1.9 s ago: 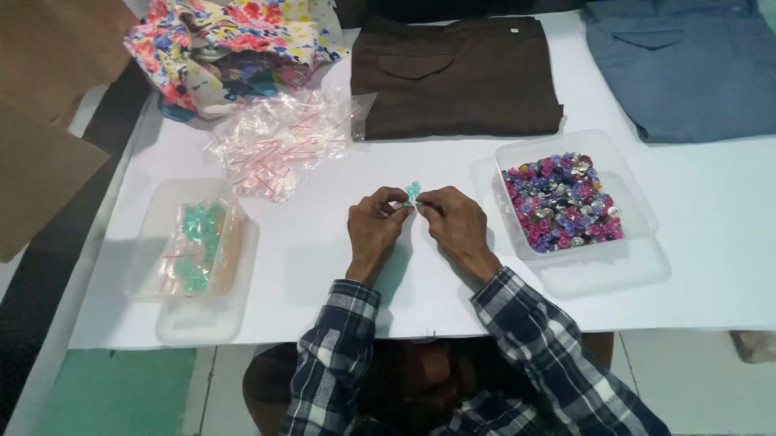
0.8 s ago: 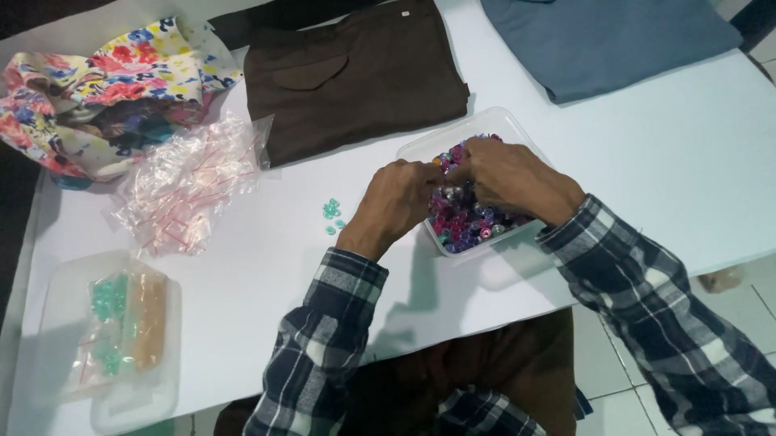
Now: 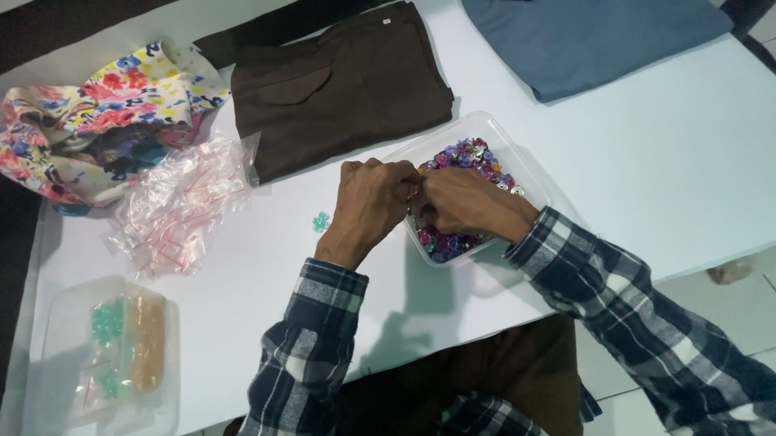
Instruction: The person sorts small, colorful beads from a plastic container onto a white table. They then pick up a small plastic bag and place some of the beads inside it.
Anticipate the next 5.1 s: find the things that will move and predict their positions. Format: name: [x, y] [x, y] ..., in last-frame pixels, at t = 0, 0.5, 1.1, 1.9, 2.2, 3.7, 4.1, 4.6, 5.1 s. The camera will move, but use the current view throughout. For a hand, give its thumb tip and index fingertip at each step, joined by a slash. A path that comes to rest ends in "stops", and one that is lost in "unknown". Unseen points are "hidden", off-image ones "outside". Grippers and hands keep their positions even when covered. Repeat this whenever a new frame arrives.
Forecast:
left hand: [409, 188]/[414, 190] [409, 196]/[426, 189] [415, 182]/[423, 169] [416, 177]/[418, 168] [412, 176]/[415, 167] [306, 269]/[301, 261] [322, 261]/[319, 252] [316, 260]/[313, 248] [315, 259]/[304, 243]
right hand: [429, 222]/[432, 209] [445, 197]/[429, 199] [446, 201]/[446, 194] [438, 206]/[444, 204] [438, 193]/[423, 191] [323, 260]/[317, 251] [331, 253]/[327, 243] [331, 255]/[323, 238] [328, 255]/[326, 235]

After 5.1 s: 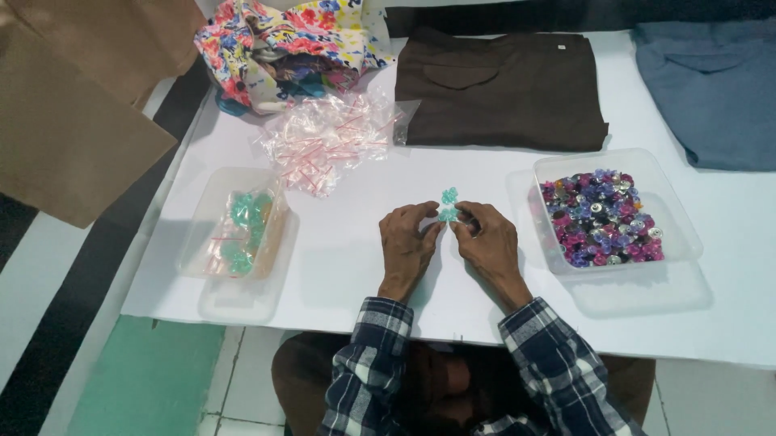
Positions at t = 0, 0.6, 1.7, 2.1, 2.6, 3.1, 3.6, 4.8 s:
small clear zip bag: hidden hidden hidden hidden hidden [365, 165] [421, 203] [446, 229]
left hand: [440, 223]/[436, 205] [443, 222]/[441, 205] [417, 213]/[416, 198] [365, 191]/[368, 178] [362, 179]/[363, 157] [350, 154]/[340, 143] [404, 185]/[405, 172] [449, 230]/[443, 220]
right hand: [455, 224]/[458, 206] [450, 221]/[456, 207] [448, 201]/[453, 193] [383, 148]/[378, 136] [380, 151]/[378, 151] [376, 158]/[370, 153] [440, 189]/[432, 181] [446, 219]/[445, 219]

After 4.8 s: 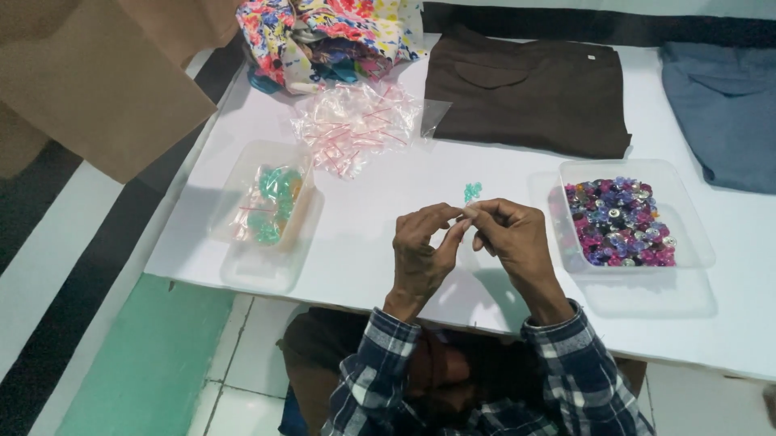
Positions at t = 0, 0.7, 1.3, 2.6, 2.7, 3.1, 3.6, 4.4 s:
small clear zip bag: [467, 222] [461, 230] [472, 240] [456, 223] [458, 213] [448, 213] [447, 211] [455, 212]
left hand: [470, 222]/[465, 212] [455, 231]/[465, 224] [453, 248]/[475, 234] [449, 217]/[457, 211] [446, 210]/[454, 206] [439, 204]/[447, 195] [438, 201]/[447, 194] [454, 205]/[462, 198]
right hand: [468, 211]/[466, 212] [472, 224]/[478, 216] [498, 239]/[469, 222] [478, 217]/[467, 206] [477, 212]/[469, 194] [475, 215]/[470, 203] [473, 220]/[467, 215] [469, 193]/[468, 180]

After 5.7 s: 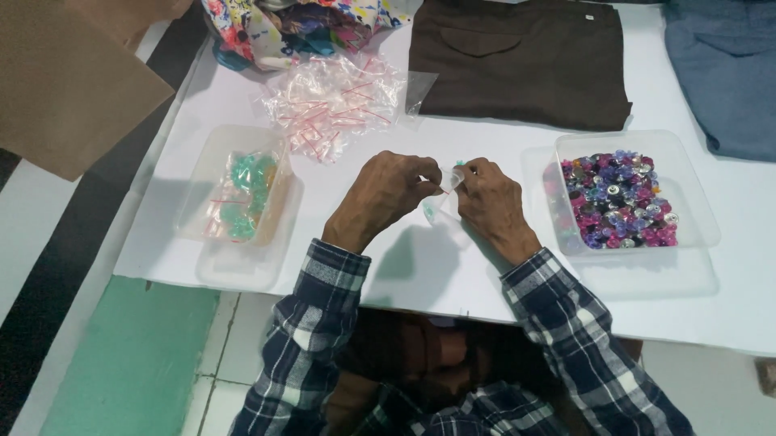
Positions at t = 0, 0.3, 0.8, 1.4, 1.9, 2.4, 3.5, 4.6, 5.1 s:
small clear zip bag: [440, 201] [439, 202] [444, 201] [447, 194] [447, 194] [446, 192] [444, 184] [455, 177] [445, 169]
bunch of teal beads: [429, 212] [428, 213] [435, 215] [436, 207] [437, 205] [435, 205] [438, 196] [447, 189] [436, 181]
left hand: [434, 191]/[441, 183] [435, 191]/[442, 182] [448, 192]/[453, 181] [440, 188]/[448, 179] [444, 188]/[452, 178] [443, 184]/[449, 178] [447, 178]/[450, 172] [445, 174]/[454, 169] [436, 169]/[441, 164]
right hand: [458, 179]/[460, 181] [463, 180]/[462, 173] [457, 183]/[455, 165] [472, 162]/[470, 147] [476, 169]/[470, 160] [474, 164]/[467, 155] [459, 163]/[461, 150] [508, 148]/[498, 133] [457, 165]/[453, 160]

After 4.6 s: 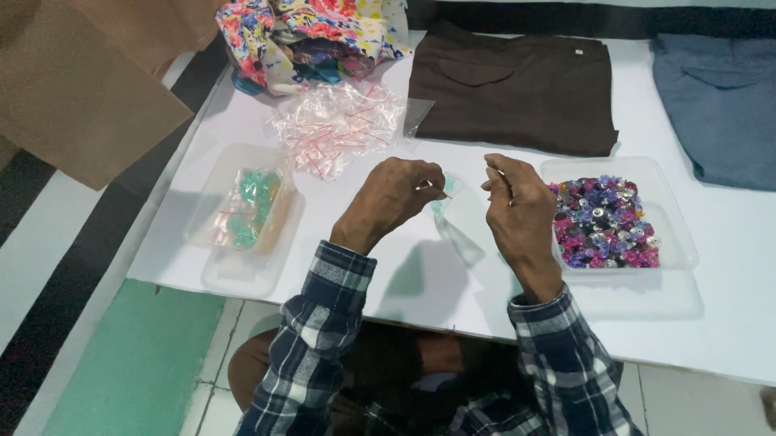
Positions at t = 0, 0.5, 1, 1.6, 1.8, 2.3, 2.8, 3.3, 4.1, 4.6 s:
small clear zip bag: [446, 197] [438, 190] [432, 186] [448, 185] [451, 192] [458, 182] [441, 191] [336, 180] [233, 206] [243, 205]
bunch of teal beads: [438, 208] [430, 201] [423, 199] [441, 198] [448, 206] [459, 195] [443, 206] [353, 186] [232, 194] [244, 192]
left hand: [437, 194]/[445, 190] [431, 189]/[435, 185] [424, 184]/[431, 179] [432, 185]/[440, 181] [438, 186]/[445, 181] [443, 178]/[450, 138] [436, 174]/[444, 146] [300, 171]/[288, 151] [232, 228]/[228, 222] [240, 232]/[239, 223]
right hand: [495, 172]/[487, 158] [454, 187]/[451, 182] [459, 165]/[458, 157] [467, 174]/[461, 145] [454, 183]/[442, 163] [464, 168]/[462, 156] [445, 171]/[449, 166] [347, 183]/[354, 167] [228, 206]/[236, 197] [239, 207]/[240, 203]

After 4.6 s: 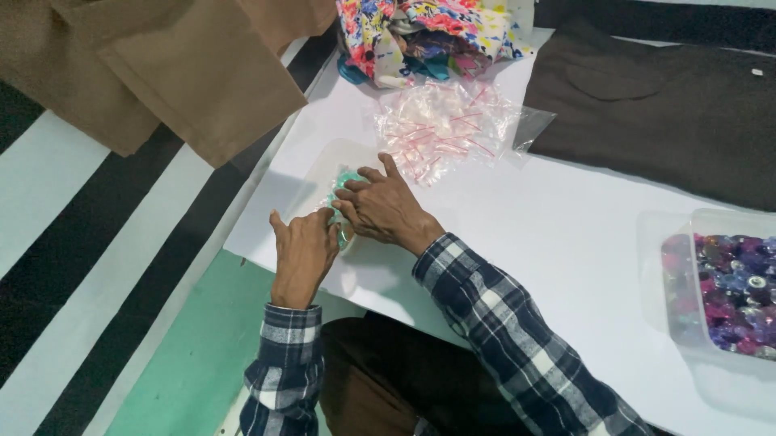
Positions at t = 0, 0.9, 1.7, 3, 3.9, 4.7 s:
bunch of teal beads: [344, 188] [341, 200] [361, 199] stops
left hand: [335, 227]/[334, 217] [343, 225]/[335, 217] [719, 282]/[739, 278] [740, 240]/[753, 241] outside outside
right hand: [338, 203]/[336, 197] [343, 203]/[343, 190] outside/[765, 261] outside/[769, 277] outside outside

